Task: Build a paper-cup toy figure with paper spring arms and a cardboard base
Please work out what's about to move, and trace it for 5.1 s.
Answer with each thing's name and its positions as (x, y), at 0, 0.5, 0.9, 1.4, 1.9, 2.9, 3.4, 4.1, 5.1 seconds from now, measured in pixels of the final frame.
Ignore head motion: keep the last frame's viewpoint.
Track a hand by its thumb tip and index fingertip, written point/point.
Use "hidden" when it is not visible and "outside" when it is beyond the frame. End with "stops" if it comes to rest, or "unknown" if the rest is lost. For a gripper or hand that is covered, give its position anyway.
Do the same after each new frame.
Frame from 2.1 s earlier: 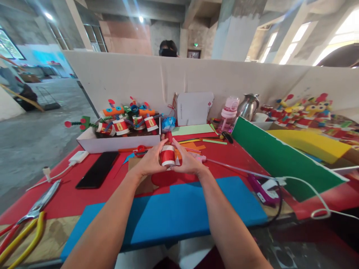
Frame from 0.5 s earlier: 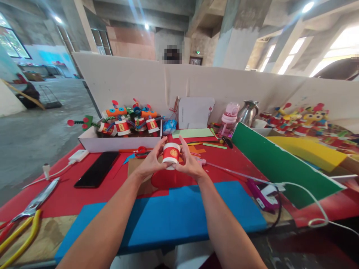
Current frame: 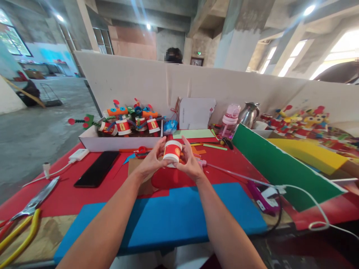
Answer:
white paper cup with red band: (173, 152) (172, 150) (172, 151) (156, 148) (153, 158) (155, 163) (158, 166) stops
pink hot glue gun: (202, 162) (202, 162) (202, 162) (195, 165) (195, 163) (188, 146) (186, 150) stops
left hand: (173, 161)/(167, 136) (174, 158)/(169, 138) (172, 158)/(168, 137) (151, 153)/(157, 132) (142, 160)/(158, 138) (146, 169)/(161, 143) (150, 173)/(165, 146) stops
right hand: (172, 164)/(181, 136) (173, 161)/(178, 138) (171, 162)/(177, 140) (195, 163)/(196, 159) (197, 171)/(199, 173) (189, 149)/(191, 154) (188, 155)/(189, 159) stops

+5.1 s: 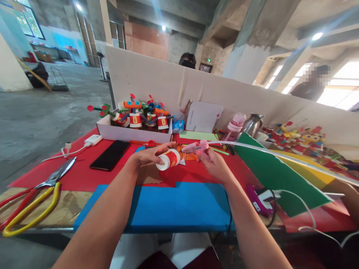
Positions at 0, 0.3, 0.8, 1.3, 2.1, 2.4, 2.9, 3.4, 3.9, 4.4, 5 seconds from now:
white paper cup with red band: (168, 159) (168, 159) (168, 159) (168, 159) (168, 159) (167, 159) (167, 156) (167, 153) (167, 154) (167, 152) (167, 151)
left hand: (165, 164)/(176, 143) (164, 164)/(176, 143) (164, 164)/(176, 143) (163, 163)/(175, 143) (163, 163)/(175, 143) (162, 162)/(175, 142) (162, 159)/(173, 140) (161, 154)/(172, 137) (161, 155)/(172, 137) (160, 155)/(172, 137) (161, 152)/(172, 136)

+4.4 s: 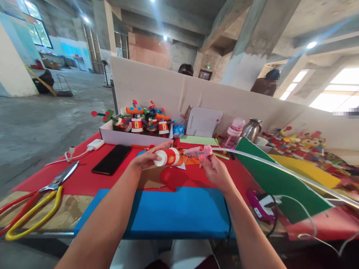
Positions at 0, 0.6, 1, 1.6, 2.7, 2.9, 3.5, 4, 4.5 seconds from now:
white paper cup with red band: (167, 157) (168, 155) (169, 154) (170, 150) (170, 151) (170, 151) (169, 150) (169, 146) (168, 143)
left hand: (161, 159)/(173, 142) (161, 156)/(172, 141) (163, 153)/(172, 140) (164, 149)/(173, 139) (164, 150)/(172, 139) (164, 150)/(172, 139) (164, 150)/(172, 140) (163, 144)/(170, 139) (162, 140)/(168, 137)
right hand: (201, 158)/(201, 163) (202, 159)/(200, 163) (202, 161)/(199, 160) (203, 161)/(200, 162) (201, 154)/(199, 154) (201, 154)/(200, 153) (201, 156)/(199, 156) (201, 156)/(199, 154) (197, 158)/(195, 157)

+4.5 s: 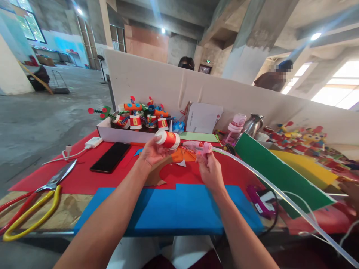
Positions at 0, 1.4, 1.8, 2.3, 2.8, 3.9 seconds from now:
white paper cup with red band: (168, 140) (169, 141) (168, 140) (166, 139) (165, 139) (156, 136)
pink hot glue gun: (200, 147) (201, 143) (200, 146) (199, 147) (197, 147) (187, 145)
left hand: (161, 137)/(167, 134) (163, 138)/(169, 136) (162, 137)/(167, 135) (159, 135)/(167, 134) (159, 135)/(167, 134) (149, 133)/(158, 131)
right hand: (198, 155)/(196, 154) (200, 150)/(200, 145) (198, 153)/(198, 147) (198, 154)/(198, 148) (195, 153)/(196, 147) (187, 152)/(187, 145)

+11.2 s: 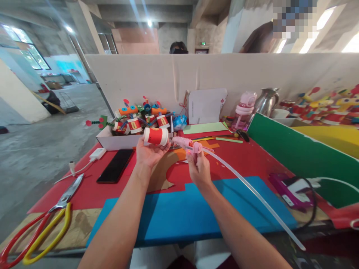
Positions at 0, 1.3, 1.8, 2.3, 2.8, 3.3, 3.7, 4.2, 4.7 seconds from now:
pink hot glue gun: (189, 145) (181, 149) (173, 155) (172, 158) stops
right hand: (188, 153)/(187, 150) (180, 156)/(181, 150) (175, 161)/(174, 155) (175, 164)/(173, 158) (175, 163)/(174, 161) stops

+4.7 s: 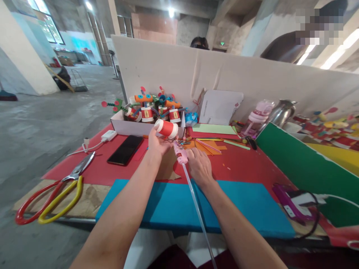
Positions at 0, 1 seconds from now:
pink hot glue gun: (180, 152) (190, 147)

